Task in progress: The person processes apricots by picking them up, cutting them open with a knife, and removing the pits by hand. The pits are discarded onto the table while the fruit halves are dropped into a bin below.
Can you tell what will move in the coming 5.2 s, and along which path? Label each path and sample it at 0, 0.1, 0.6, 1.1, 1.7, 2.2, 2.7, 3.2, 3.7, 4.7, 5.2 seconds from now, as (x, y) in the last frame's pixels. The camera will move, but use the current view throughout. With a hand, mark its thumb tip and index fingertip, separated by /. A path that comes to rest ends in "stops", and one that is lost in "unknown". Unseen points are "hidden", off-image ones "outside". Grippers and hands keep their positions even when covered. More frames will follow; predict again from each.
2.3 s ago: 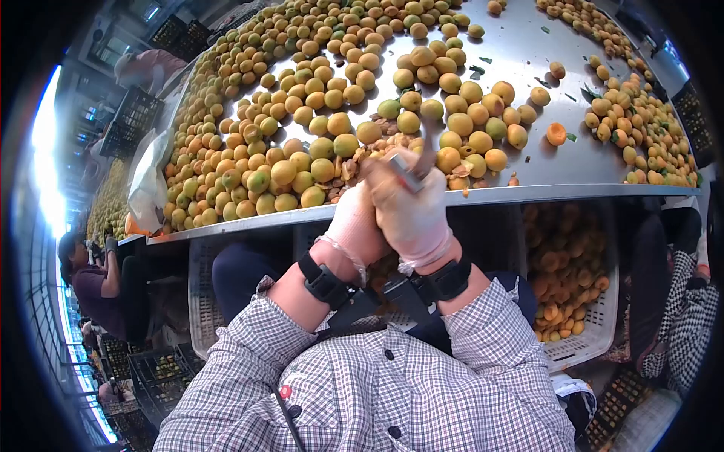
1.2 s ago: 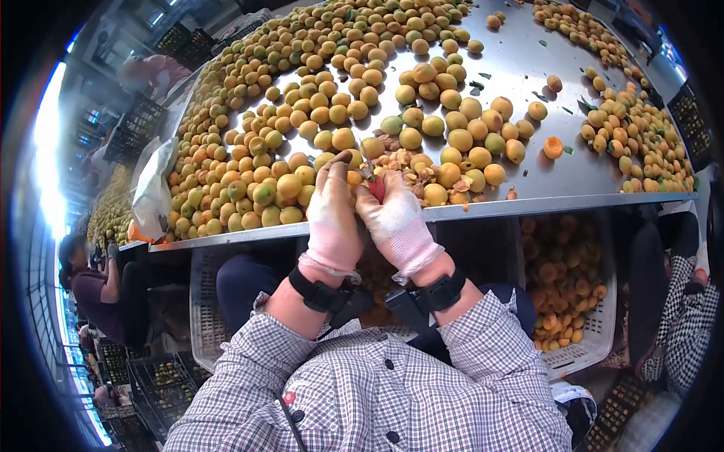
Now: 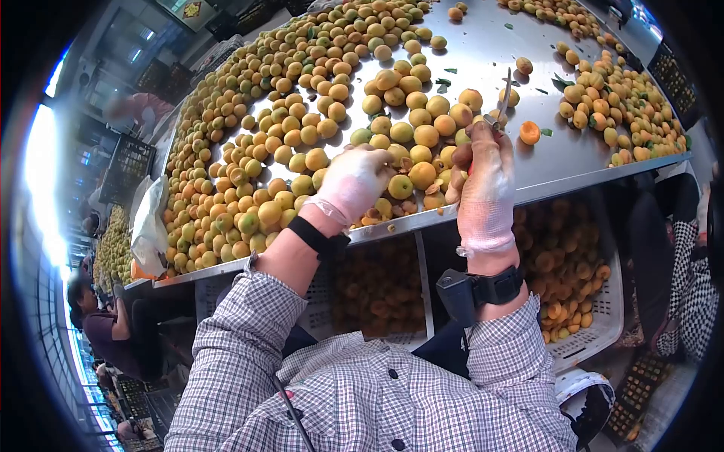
red-handled curved knife: (499, 119) (496, 117) (448, 133) (487, 122) (365, 193) (351, 213) (350, 211) (349, 205) (344, 221) (342, 217) (338, 221)
yellow-orange apricot: (422, 175) (422, 175) (422, 175) (390, 189) (337, 213) (332, 220) (328, 220) (320, 209) stops
left hand: (388, 175)/(391, 163) (411, 185)/(415, 162) (377, 173)/(380, 162) (424, 189)/(433, 170) (315, 209)/(337, 188) (315, 231)/(337, 195) (316, 233)/(331, 193) (299, 223)/(328, 184) (311, 226)/(310, 173) (309, 213)/(326, 186) (299, 208)/(331, 194)
right hand: (482, 123)/(469, 132) (478, 124)/(466, 130) (436, 145)/(427, 156) (468, 133)/(462, 139) (359, 216)/(363, 215) (351, 235)/(356, 223) (348, 235)/(354, 222) (333, 242)/(325, 249) (345, 245)/(353, 235) (341, 243)/(352, 232) (341, 249)/(351, 237)

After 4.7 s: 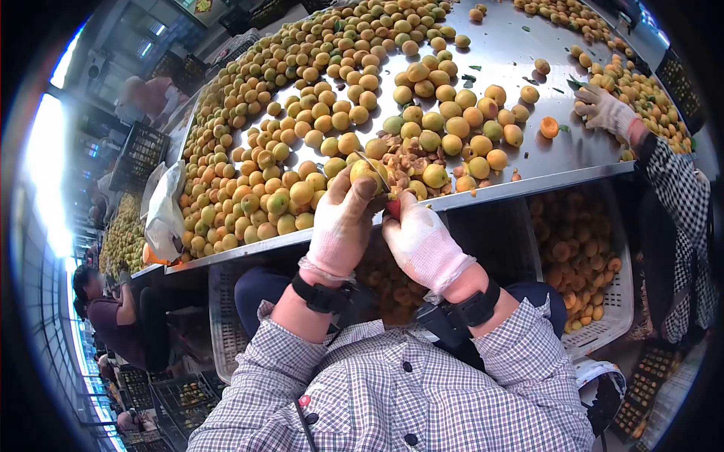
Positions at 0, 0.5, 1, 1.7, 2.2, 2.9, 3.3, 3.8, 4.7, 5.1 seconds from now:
red-handled curved knife: (387, 192) (382, 195) (379, 196) (383, 189) (382, 193) (395, 165) (373, 182) (368, 188) (321, 181) (395, 143)
yellow-orange apricot: (368, 177) (365, 179) (360, 176) (359, 173) (363, 179) (359, 187) (371, 198) (368, 204) (340, 208) (329, 209)
left hand: (366, 179)/(374, 160) (355, 175)/(379, 168) (362, 176)/(374, 170) (348, 166)/(371, 163) (349, 170)/(376, 163) (361, 192)/(354, 176) (367, 192)/(369, 186) (375, 197)/(384, 208) (348, 194)/(350, 192) (316, 181)/(338, 207)
right hand: (386, 216)/(395, 207) (385, 222)/(393, 212) (385, 223)/(393, 211) (389, 214)/(395, 204) (386, 218)/(393, 207) (379, 186)/(388, 185) (371, 195)/(386, 196) (367, 199)/(377, 196) (327, 185)/(325, 180) (374, 154)/(374, 168)

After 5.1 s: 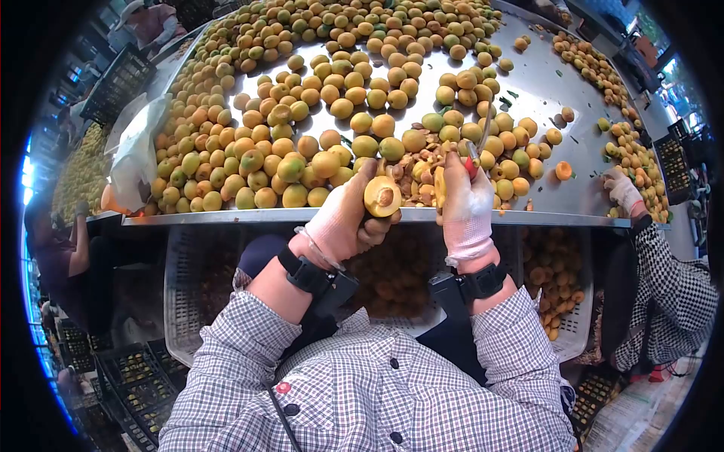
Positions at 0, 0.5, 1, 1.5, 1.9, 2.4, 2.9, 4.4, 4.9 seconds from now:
red-handled curved knife: (475, 153) (484, 149) (493, 153) (517, 177) (516, 179) (489, 176) (505, 178) (489, 166) (453, 170)
yellow-orange apricot: (382, 197) (392, 199) (390, 208) (416, 226) (415, 226) (418, 222) hidden (427, 195) (432, 182)
left hand: (373, 161)/(393, 197) (378, 165)/(399, 185) (376, 171)/(398, 189) (411, 184)/(425, 201) (405, 181)/(418, 199) (422, 193)/(431, 189) (423, 185)/(433, 195) (436, 198)/(434, 158) (429, 162)/(426, 157)
right hand: (451, 155)/(442, 168) (462, 151)/(448, 152) (461, 170)/(443, 164) (492, 152)/(480, 205) (486, 157)/(483, 202) (458, 158)/(454, 191) (460, 166)/(453, 197) (469, 159)/(458, 170) (438, 182)/(425, 192)

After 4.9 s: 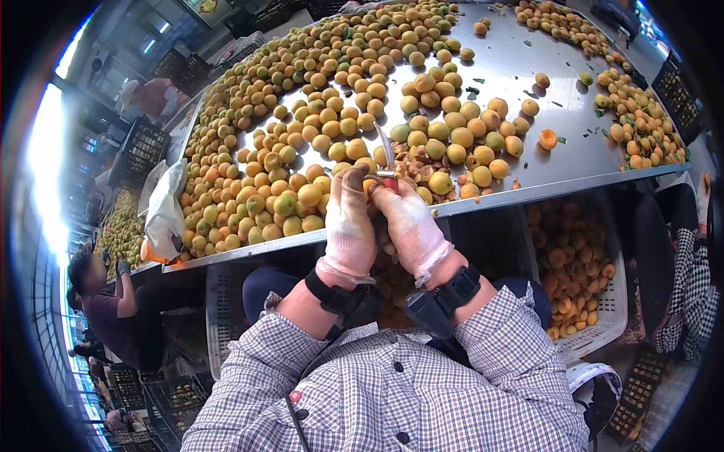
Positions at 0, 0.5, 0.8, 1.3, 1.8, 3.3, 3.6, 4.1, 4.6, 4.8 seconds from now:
red-handled curved knife: (388, 172) (409, 157) (462, 125) (487, 129) (530, 130) (393, 206) (394, 203) (401, 195) (397, 204) (396, 205)
yellow-orange apricot: (370, 188) (369, 246) hidden hidden hidden hidden hidden hidden hidden hidden
yellow apricot: (440, 183) (440, 183) (440, 183) (440, 183) (444, 179) (372, 210) (373, 207) (378, 200) (376, 191) (377, 193)
left hand: (350, 172)/(366, 168) (382, 231)/(384, 228) (411, 206)/(413, 199) (392, 164)/(398, 152) (426, 187)/(433, 174) (383, 222)/(378, 193) (383, 217)/(377, 189) (390, 213)/(384, 182) (380, 198)/(379, 174) (386, 203)/(379, 174)
right hand: (372, 186)/(371, 197) (393, 167)/(393, 170) (445, 130)/(441, 145) (468, 137)/(465, 150) (515, 136)/(508, 138) (401, 229)/(404, 217) (401, 227)/(404, 213) (391, 224)/(390, 218) (402, 232)/(405, 213) (404, 233)/(408, 221)

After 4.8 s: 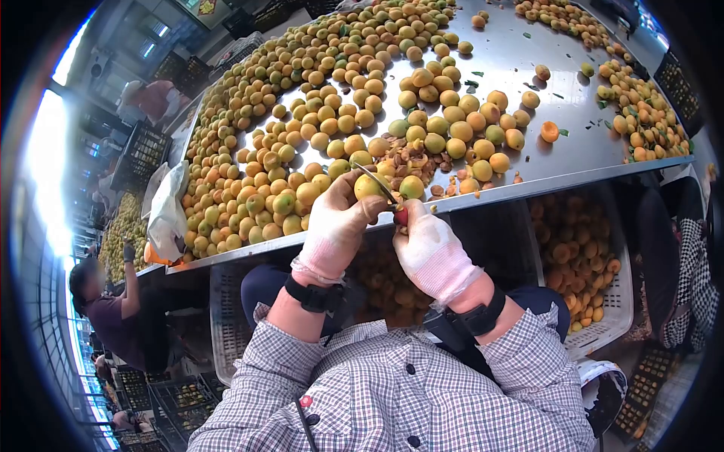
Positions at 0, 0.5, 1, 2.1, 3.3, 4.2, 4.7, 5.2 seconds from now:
red-handled curved knife: (393, 201) (390, 198) (398, 197) (394, 196) (406, 174) (458, 140) (418, 159) (481, 147)
yellow apricot: (371, 189) (368, 182) (380, 183) (378, 180) (388, 173) (424, 183) (384, 193) (399, 223)
left hand: (380, 199)/(374, 170) (371, 188)/(370, 156) (387, 186)/(389, 174) (383, 184)/(384, 168) (381, 179)/(395, 184) (396, 204)/(400, 216) (386, 197)/(381, 176) (406, 221)/(411, 211)
right hand: (401, 229)/(405, 217) (397, 226)/(406, 214) (403, 227)/(409, 216) (403, 224)/(411, 211) (393, 187)/(405, 192) (439, 150)/(427, 168) (406, 169)/(403, 166) (450, 137)/(453, 175)

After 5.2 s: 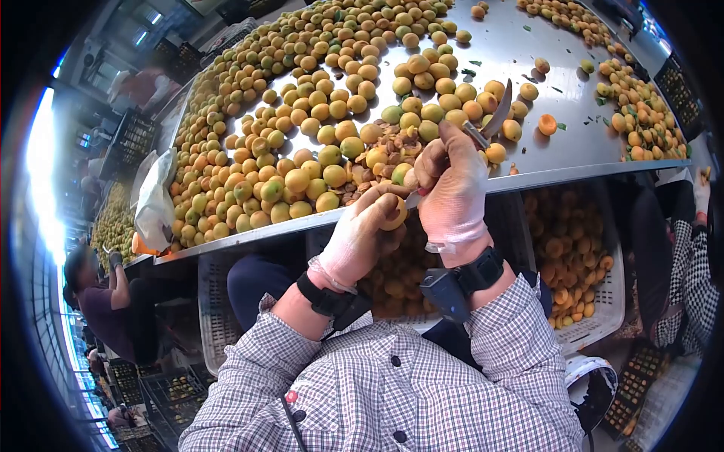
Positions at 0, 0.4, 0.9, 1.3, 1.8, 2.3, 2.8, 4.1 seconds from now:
red-handled curved knife: (481, 136) (471, 150) (440, 165) (468, 135) (383, 149) (382, 142) (361, 179) (379, 176)
yellow apricot: (391, 212) (398, 217) (387, 205) (379, 197) (336, 177) hidden hidden hidden
yellow-green apricot: (296, 181) (296, 181) (296, 181) (296, 181) (296, 181) (312, 183) (336, 187) (352, 182)
left hand: (399, 210)/(404, 200) (399, 197)/(410, 196) (398, 188)/(403, 203) (376, 179)/(383, 189) (354, 192)/(353, 173) (305, 186)/(294, 160) (318, 180)/(338, 164) (349, 168)/(360, 158)
right hand: (448, 124)/(450, 164) (433, 134)/(425, 159) (400, 143)/(404, 180) (432, 118)/(431, 161) (364, 166)/(376, 164) (375, 155)/(378, 151) (358, 198)/(365, 189) (373, 210)/(368, 206)

